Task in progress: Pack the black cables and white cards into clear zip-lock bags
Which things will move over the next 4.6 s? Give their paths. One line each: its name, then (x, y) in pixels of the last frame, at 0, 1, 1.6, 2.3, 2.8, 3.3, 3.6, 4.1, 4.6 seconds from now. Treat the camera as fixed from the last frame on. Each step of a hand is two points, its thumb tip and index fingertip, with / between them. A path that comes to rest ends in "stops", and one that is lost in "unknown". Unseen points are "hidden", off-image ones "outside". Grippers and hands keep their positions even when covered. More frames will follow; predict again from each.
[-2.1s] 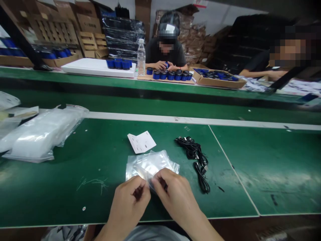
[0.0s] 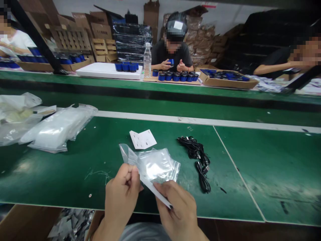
clear zip-lock bag: (132, 162) (146, 164) (147, 162) (148, 168) (151, 180) (154, 193) (155, 195) (157, 190) (154, 198)
white printed card: (153, 190) (144, 162) (148, 158) (146, 163) (145, 176) (151, 195) (153, 198) (156, 195) (155, 199)
coiled black cable: (203, 177) (175, 174) (170, 184) (160, 180) (153, 183) (153, 194) (154, 197) (156, 194) (153, 206)
left hand: (136, 169)/(137, 178) (154, 178)/(155, 184) (159, 172)/(159, 177) (155, 187)/(159, 193) (162, 197)/(167, 206) (161, 183)/(156, 193) (153, 176)/(153, 181) (150, 174)/(152, 183) (145, 186)/(153, 191)
right hand: (161, 191)/(153, 188) (180, 178)/(168, 167) (177, 185)/(167, 179) (170, 186)/(157, 185) (158, 180)/(165, 182) (166, 191)/(165, 183) (169, 178)/(169, 185) (164, 174)/(163, 182) (153, 189)/(153, 203)

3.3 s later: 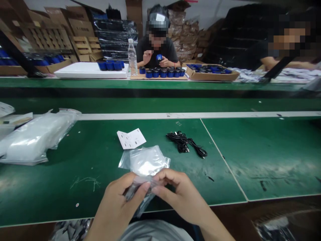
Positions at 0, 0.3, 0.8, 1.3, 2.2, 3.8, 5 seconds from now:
clear zip-lock bag: (140, 193) (142, 195) (144, 190) (141, 198) (142, 202) hidden hidden
white printed card: (138, 195) (140, 199) (143, 195) (142, 199) (141, 207) hidden hidden
coiled black cable: (142, 194) (144, 196) (143, 191) (139, 203) (141, 204) hidden hidden
clear zip-lock bag: hidden hidden hidden hidden (145, 162) (149, 167) (134, 181)
left hand: (148, 182)/(144, 192) (139, 176)/(141, 181) (136, 174)/(140, 183) (132, 187)/(141, 192) (140, 185)/(141, 192) unknown
right hand: (152, 189)/(152, 182) (156, 176)/(157, 182) (151, 173)/(150, 180) (140, 189)/(140, 203) (146, 184)/(147, 190) (160, 158)/(163, 162) (137, 189)/(138, 195)

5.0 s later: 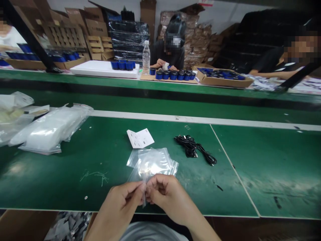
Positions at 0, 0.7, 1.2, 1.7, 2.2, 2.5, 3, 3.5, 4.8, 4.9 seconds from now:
clear zip-lock bag: (143, 181) (133, 181) (132, 182) (145, 182) (145, 183) (133, 179) (133, 177) (132, 176) (134, 174) (134, 173)
left hand: (148, 185)/(149, 197) (148, 182)/(146, 192) (149, 183)/(148, 192) (146, 190)/(148, 189) (146, 188)/(145, 200) (147, 185)/(142, 200) (149, 182)/(145, 195) (138, 186)/(135, 199) (139, 185)/(135, 197) (139, 183)/(136, 195)
right hand: (146, 188)/(146, 195) (149, 191)/(139, 192) (150, 190)/(141, 197) (147, 190)/(149, 196) (150, 193)/(150, 199) (151, 196)/(143, 176) (153, 186)/(144, 180) (152, 176)/(152, 184) (139, 132)/(141, 131) (143, 132)/(142, 131)

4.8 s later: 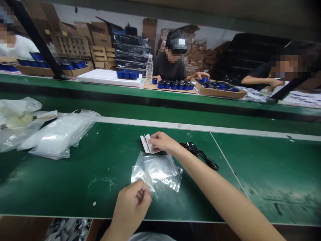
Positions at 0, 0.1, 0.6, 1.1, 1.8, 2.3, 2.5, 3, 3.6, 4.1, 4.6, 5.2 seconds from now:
clear zip-lock bag: (143, 179) (143, 178) (137, 161) (124, 161) (134, 165) (144, 180) (148, 175) (147, 171) (145, 171) (146, 173) (148, 176) (157, 197)
white printed card: (149, 142) (152, 142) (148, 190) (139, 196) (153, 184) (146, 181) (146, 173) (147, 169) (143, 167) (143, 170) (144, 171) (152, 199)
coiled black cable: (210, 162) (210, 162) (210, 162) (210, 162) (210, 162) (210, 162) (210, 162) (210, 161) (161, 186) (168, 186) (159, 184) (156, 198)
left hand: (148, 190)/(144, 202) (147, 188)/(145, 200) (137, 166)/(137, 176) (123, 163)/(124, 171) (144, 181)/(145, 188) (154, 198)/(158, 202) (157, 196)/(159, 202) (158, 181)/(158, 190) (152, 183)/(155, 185) (155, 188)/(158, 191) (154, 191)/(159, 195) (163, 204)/(160, 184)
right hand: (146, 138)/(146, 137) (149, 138)/(148, 137) (156, 190)/(159, 203) (131, 218)/(140, 188) (160, 192)/(153, 194) (157, 184)/(157, 177) (156, 186)/(154, 185) (212, 162)/(209, 162) (164, 190)/(171, 207) (168, 195)/(167, 180) (163, 190)/(168, 199) (165, 193)/(165, 195)

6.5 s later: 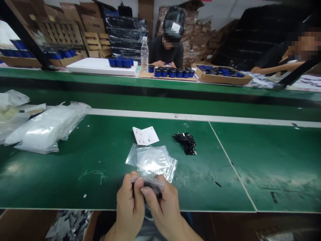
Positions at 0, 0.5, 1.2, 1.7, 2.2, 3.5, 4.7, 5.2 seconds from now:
clear zip-lock bag: (148, 187) (148, 194) (144, 202) hidden hidden hidden hidden hidden
white printed card: (147, 197) (148, 199) (143, 208) hidden hidden hidden hidden hidden
coiled black cable: (149, 189) (148, 194) (144, 202) hidden hidden hidden hidden hidden
clear zip-lock bag: hidden hidden (154, 161) (153, 163) (155, 171) (147, 176) (134, 174) (134, 173)
right hand: (143, 187)/(145, 192) (156, 178)/(155, 185) (150, 185)/(147, 193) (163, 160)/(169, 152) (166, 157)/(170, 161) (150, 187)/(149, 194) (135, 132)/(144, 125) (140, 132)/(142, 138)

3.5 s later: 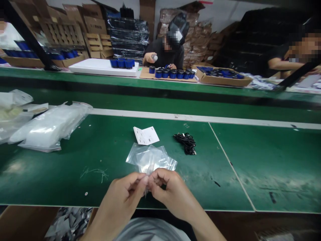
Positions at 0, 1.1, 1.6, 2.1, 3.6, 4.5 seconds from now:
clear zip-lock bag: (147, 174) (135, 173) (135, 172) hidden (133, 158) (136, 164)
white printed card: hidden (141, 134) (145, 136) (148, 138) (148, 179) (135, 161)
left hand: (149, 178)/(149, 186) (143, 180)/(141, 191) (142, 179)/(140, 190) unknown
right hand: (150, 185)/(149, 192) (136, 132)/(145, 125) (140, 132)/(143, 137) (146, 129)/(145, 129) (153, 183)/(147, 185) (174, 151)/(169, 144)

